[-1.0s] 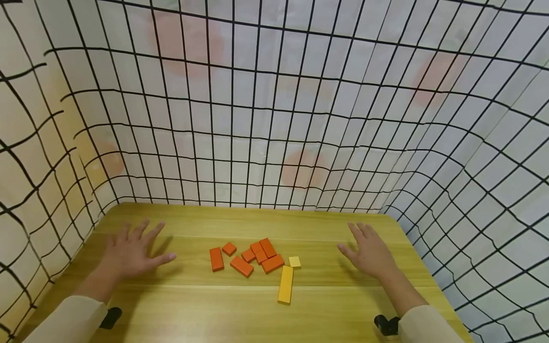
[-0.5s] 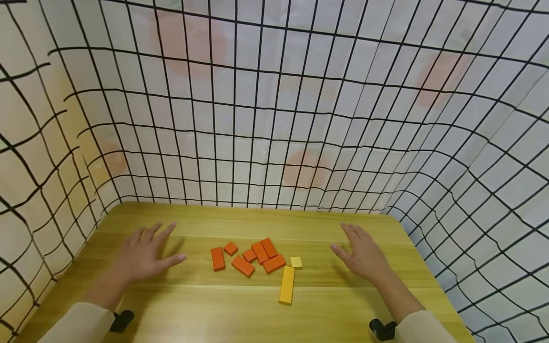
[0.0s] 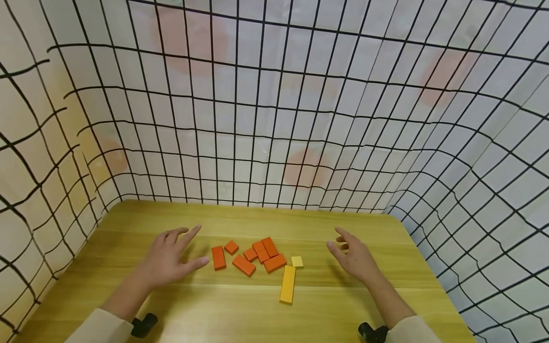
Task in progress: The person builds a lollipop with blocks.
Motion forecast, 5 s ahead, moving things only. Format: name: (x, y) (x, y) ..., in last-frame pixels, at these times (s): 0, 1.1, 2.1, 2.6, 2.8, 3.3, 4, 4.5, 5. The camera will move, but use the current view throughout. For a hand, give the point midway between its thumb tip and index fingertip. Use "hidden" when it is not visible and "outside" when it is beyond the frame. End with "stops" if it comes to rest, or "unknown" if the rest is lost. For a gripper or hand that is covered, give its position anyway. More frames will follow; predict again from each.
long yellow block: (287, 285) (287, 285) (287, 285) (288, 285) (286, 287) (274, 295) (260, 310) stops
left hand: (209, 240) (275, 268) (294, 286) (293, 287) (291, 289) (280, 299) (265, 309) stops
right hand: (334, 234) (306, 250) (299, 259) stops

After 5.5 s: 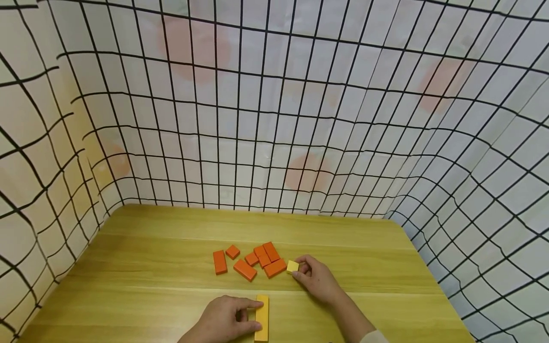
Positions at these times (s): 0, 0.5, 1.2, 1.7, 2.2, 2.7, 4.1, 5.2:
small yellow square block: (293, 267) (280, 270) (262, 287) (262, 289) stops
right hand: (296, 267) (283, 271) (267, 288) (267, 288) (268, 290) (268, 291) (273, 285) (283, 264)

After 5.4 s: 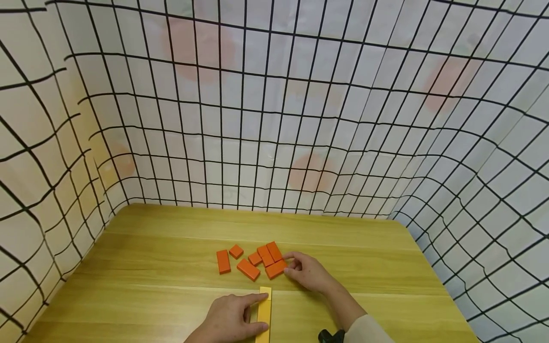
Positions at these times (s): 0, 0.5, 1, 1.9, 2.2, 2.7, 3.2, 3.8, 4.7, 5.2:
orange rectangular block: (276, 270) (276, 273) (275, 274) (266, 281) stops
right hand: (286, 264) (287, 271) (286, 274) (278, 282) (278, 284) (278, 284) (278, 284) (278, 285) (278, 282) (279, 272)

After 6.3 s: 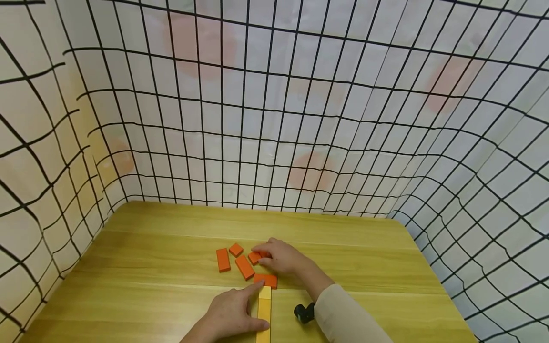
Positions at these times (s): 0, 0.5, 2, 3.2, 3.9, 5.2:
small orange square block: (254, 257) (256, 258) (259, 269) stops
right hand: (259, 255) (261, 257) (264, 268) (264, 268) (271, 258) (276, 263)

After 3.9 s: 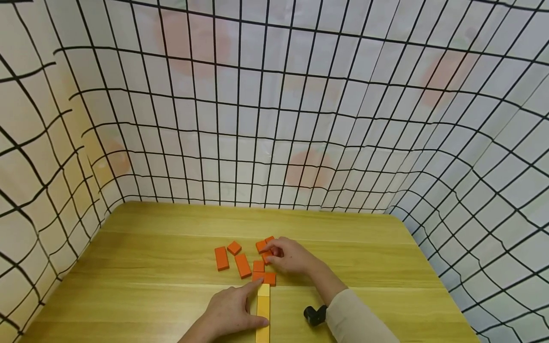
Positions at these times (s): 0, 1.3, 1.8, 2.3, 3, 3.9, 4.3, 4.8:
orange rectangular block: (271, 240) (271, 240) (271, 240) (271, 240) (271, 240) (271, 240) (276, 248) (278, 250)
right hand: (269, 255) (274, 260) (276, 263) (274, 265) (276, 259) (278, 245) (278, 246) (282, 251)

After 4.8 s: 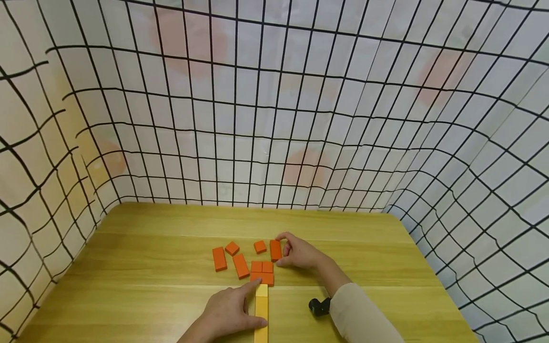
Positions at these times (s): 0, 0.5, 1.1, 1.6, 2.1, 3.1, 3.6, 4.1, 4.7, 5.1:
orange rectangular block: (275, 250) (279, 260) stops
left hand: (269, 300) (269, 299) (269, 300) (269, 300) (269, 300) (269, 296) (249, 273) (245, 265) (246, 257) (249, 257)
right hand: (280, 251) (283, 261) stops

